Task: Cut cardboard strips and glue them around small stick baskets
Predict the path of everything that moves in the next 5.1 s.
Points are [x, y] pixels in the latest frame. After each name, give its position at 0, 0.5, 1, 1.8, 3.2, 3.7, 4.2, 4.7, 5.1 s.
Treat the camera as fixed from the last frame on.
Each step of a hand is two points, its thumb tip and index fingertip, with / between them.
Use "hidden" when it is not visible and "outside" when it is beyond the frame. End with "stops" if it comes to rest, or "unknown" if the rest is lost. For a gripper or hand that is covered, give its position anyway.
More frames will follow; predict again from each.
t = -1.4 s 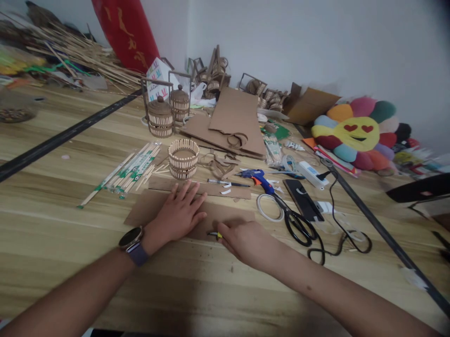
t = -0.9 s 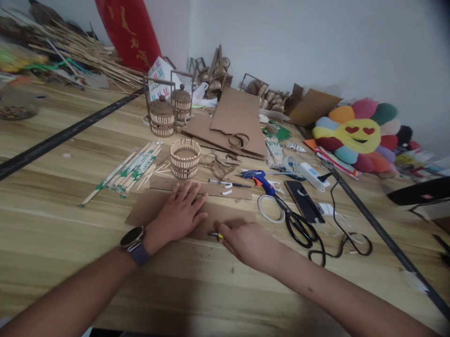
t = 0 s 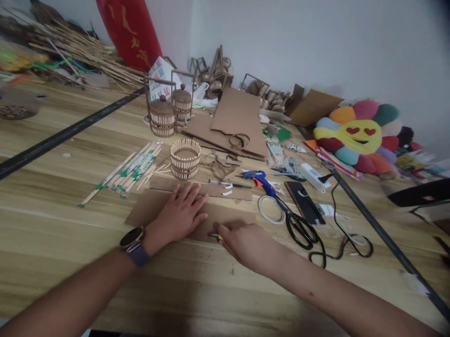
yellow and black utility knife: [219, 237] [211, 235] [213, 237] [219, 240] [231, 243] [241, 245] [243, 246] [252, 249] [261, 251]
right hand: [225, 239]/[222, 236] [227, 242]/[215, 235] [235, 241]/[221, 236] [240, 240]/[227, 239] [253, 241]/[238, 240] [260, 241]/[246, 243] [261, 242]/[250, 246] [271, 246]/[257, 247] [280, 247]/[264, 246]

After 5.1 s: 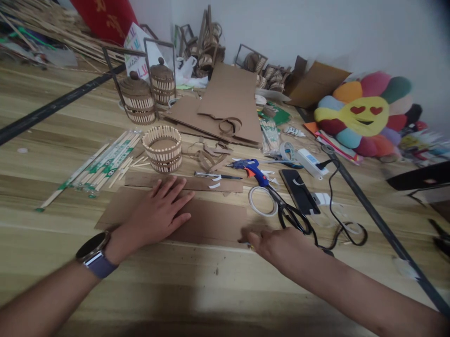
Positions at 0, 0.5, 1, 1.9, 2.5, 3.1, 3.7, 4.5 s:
yellow and black utility knife: [250, 245] [256, 247] [239, 243] [206, 237] [205, 236] [238, 243] [256, 240] [194, 234]
left hand: [188, 213]/[192, 194] [188, 213]/[192, 194] [188, 214]/[191, 193] [190, 213]/[193, 193] [189, 213]/[193, 193] [188, 213]/[192, 193] [189, 211]/[192, 191] [181, 201]/[183, 182]

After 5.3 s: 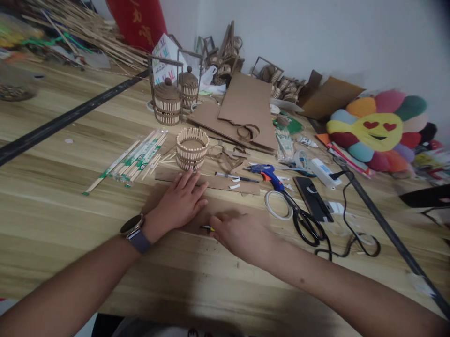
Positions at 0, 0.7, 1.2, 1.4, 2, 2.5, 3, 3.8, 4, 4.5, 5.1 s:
yellow and black utility knife: [211, 228] [203, 228] [209, 231] [213, 232] [226, 235] [255, 243] [279, 236] [207, 229] [207, 229] [200, 229] [211, 232]
wide cardboard piece: [207, 215] [208, 216] [208, 216] [208, 216] [208, 216] [208, 216] [227, 222] [226, 216] stops
left hand: [204, 200]/[205, 184] [206, 204]/[207, 185] [205, 204]/[211, 194] [206, 204]/[212, 194] [206, 204]/[212, 194] [205, 200]/[212, 189] [212, 213]/[218, 198] [205, 203]/[214, 194] [205, 204]/[214, 194] [207, 206]/[216, 197] [207, 207]/[216, 200]
right hand: [213, 232]/[215, 228] [220, 229]/[213, 228] [227, 231]/[219, 230] [231, 230]/[222, 232] [249, 234]/[234, 233] [271, 242]/[258, 238] [272, 239]/[258, 235] [210, 233]/[214, 230] [214, 232]/[215, 230] [222, 229]/[212, 230] [231, 232]/[221, 233]

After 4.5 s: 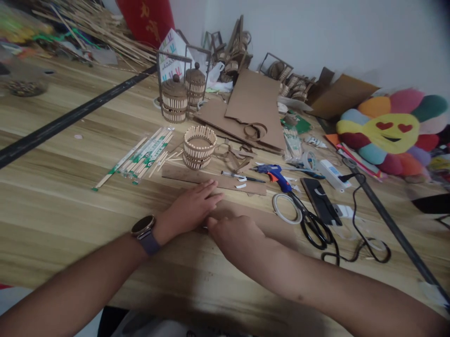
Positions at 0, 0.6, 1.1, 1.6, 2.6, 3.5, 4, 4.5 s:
yellow and black utility knife: [206, 227] [217, 231] [226, 235] [219, 232] [205, 226] [197, 227] [211, 231] [246, 233]
right hand: [228, 229]/[218, 229] [237, 232]/[227, 232] [251, 237]/[235, 233] unknown

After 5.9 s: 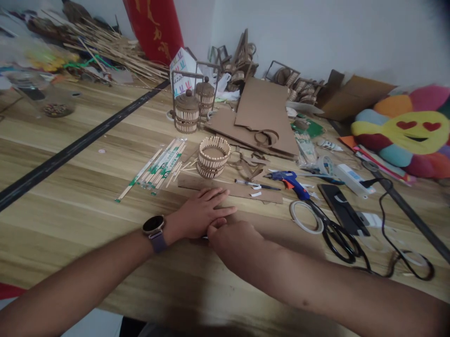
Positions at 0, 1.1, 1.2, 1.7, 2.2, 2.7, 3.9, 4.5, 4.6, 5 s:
yellow and black utility knife: [206, 238] [252, 247] [235, 248] [206, 237] [203, 236] [196, 237] [208, 239] [202, 238] [202, 237] [199, 237]
right hand: [222, 240]/[213, 231] [250, 250]/[251, 247] [237, 250]/[240, 247] [210, 239]/[214, 225] [212, 239]/[211, 227] [211, 240]/[206, 234] [214, 241]/[216, 233] [213, 237]/[210, 227] [211, 237]/[210, 225] [214, 237]/[209, 233]

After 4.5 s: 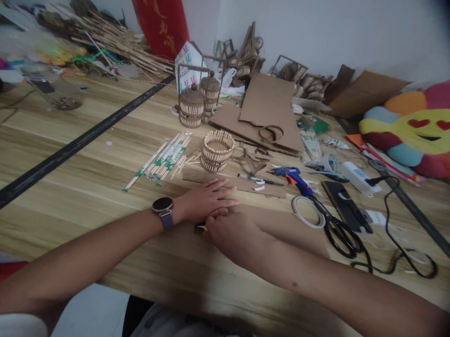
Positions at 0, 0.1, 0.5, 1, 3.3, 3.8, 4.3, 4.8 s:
yellow and black utility knife: [205, 228] [205, 228] [202, 228] [216, 233] [269, 199] [263, 197] [273, 202] [273, 202]
wide cardboard piece: [260, 228] [260, 228] [260, 228] [260, 228] [241, 214] [241, 218] [246, 221] [248, 227]
right hand: [215, 228]/[212, 219] [213, 228]/[213, 218] [217, 228]/[212, 224] [234, 232]/[226, 233] [277, 220]/[280, 228] [274, 212]/[263, 200] [296, 228]/[278, 220] [300, 249]/[281, 234]

